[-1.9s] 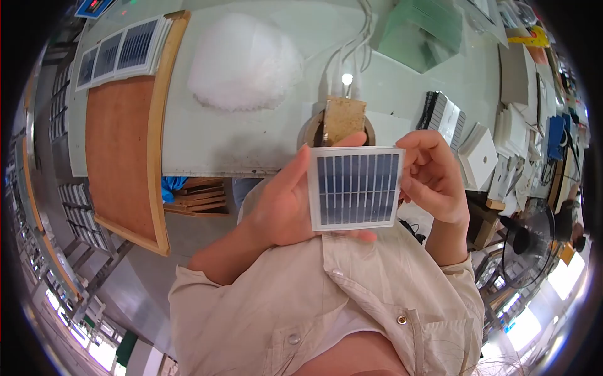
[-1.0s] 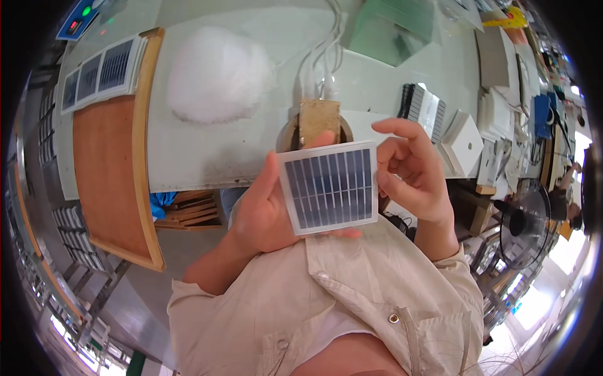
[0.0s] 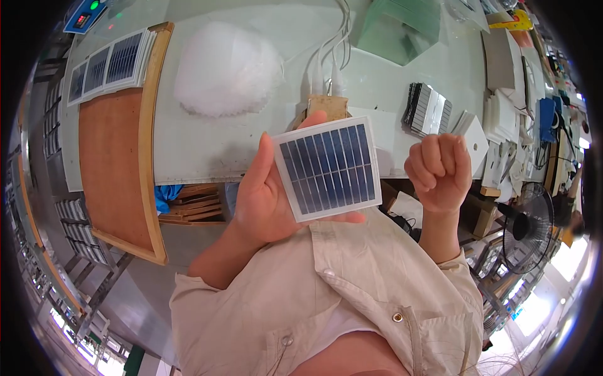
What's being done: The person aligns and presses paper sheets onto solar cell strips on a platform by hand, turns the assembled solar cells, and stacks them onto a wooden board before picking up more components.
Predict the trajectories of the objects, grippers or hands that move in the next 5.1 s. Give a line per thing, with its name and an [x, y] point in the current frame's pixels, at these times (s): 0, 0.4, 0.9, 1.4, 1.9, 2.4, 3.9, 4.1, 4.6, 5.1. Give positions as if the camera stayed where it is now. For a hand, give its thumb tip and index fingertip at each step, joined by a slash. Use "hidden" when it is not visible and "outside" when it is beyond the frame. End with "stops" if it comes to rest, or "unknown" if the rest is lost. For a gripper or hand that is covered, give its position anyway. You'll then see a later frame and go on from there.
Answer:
small solar panel with white backing sheets: [329, 169] [325, 166] [325, 170] [325, 173] [349, 210] [337, 221] [340, 163] [345, 163] [312, 162] [317, 167]
left hand: [265, 129]/[320, 110] [260, 127]/[317, 105] [262, 131]/[319, 110] [262, 134]/[319, 112] [297, 208]/[306, 189] [290, 212]/[299, 211] [283, 165]/[309, 151] [296, 166]/[327, 152] [282, 150]/[304, 149] [289, 162]/[309, 146]
right hand: [462, 140]/[451, 170] [411, 146]/[387, 160] [378, 155]/[377, 166] [375, 166]/[378, 169] [390, 194]/[398, 187] [382, 208]/[385, 209] [396, 237]/[382, 173] [393, 221]/[395, 198] [399, 206]/[403, 200] [404, 210]/[400, 202]

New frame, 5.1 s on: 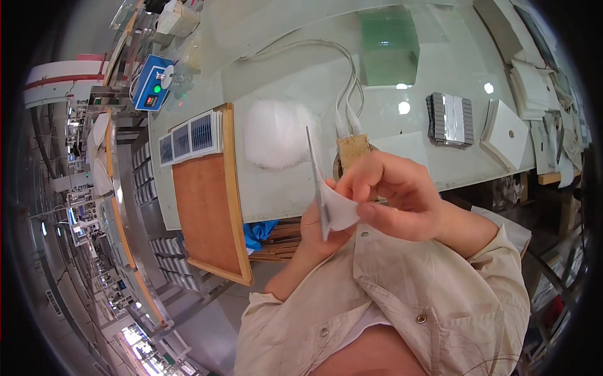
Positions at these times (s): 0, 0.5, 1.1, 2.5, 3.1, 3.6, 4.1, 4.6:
small solar panel with white backing sheets: [323, 190] [343, 174] [346, 178] [343, 163] [352, 161] [352, 161] stops
left hand: [319, 192]/[334, 178] [307, 198]/[311, 177] [313, 204]/[326, 184] [319, 196]/[309, 151] [334, 203]/[321, 155] [330, 201]/[306, 154] [333, 202]/[317, 154] [328, 201]/[312, 152]
right hand: [367, 206]/[366, 202] [395, 185]/[380, 101] [375, 209]/[353, 132] [379, 173]/[382, 90] [368, 167]/[368, 101] stops

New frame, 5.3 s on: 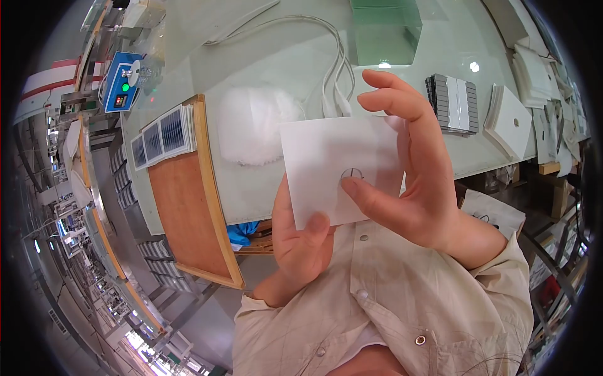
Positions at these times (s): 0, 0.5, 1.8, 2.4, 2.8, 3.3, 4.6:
small solar panel with white backing sheets: [343, 172] [340, 174] [331, 178] [309, 185] [316, 189] [312, 195] [305, 189]
left hand: [320, 218]/[299, 154] [320, 221]/[284, 159] [330, 189]/[305, 154] [303, 193]/[287, 155] [286, 190]/[309, 161] [282, 202]/[292, 169] [259, 217]/[256, 166]
right hand: [364, 178]/[368, 96] [367, 177]/[361, 102] [376, 187]/[373, 145] [350, 251]/[339, 213] [338, 262]/[322, 242] [332, 261]/[319, 247] [340, 206]/[344, 190]

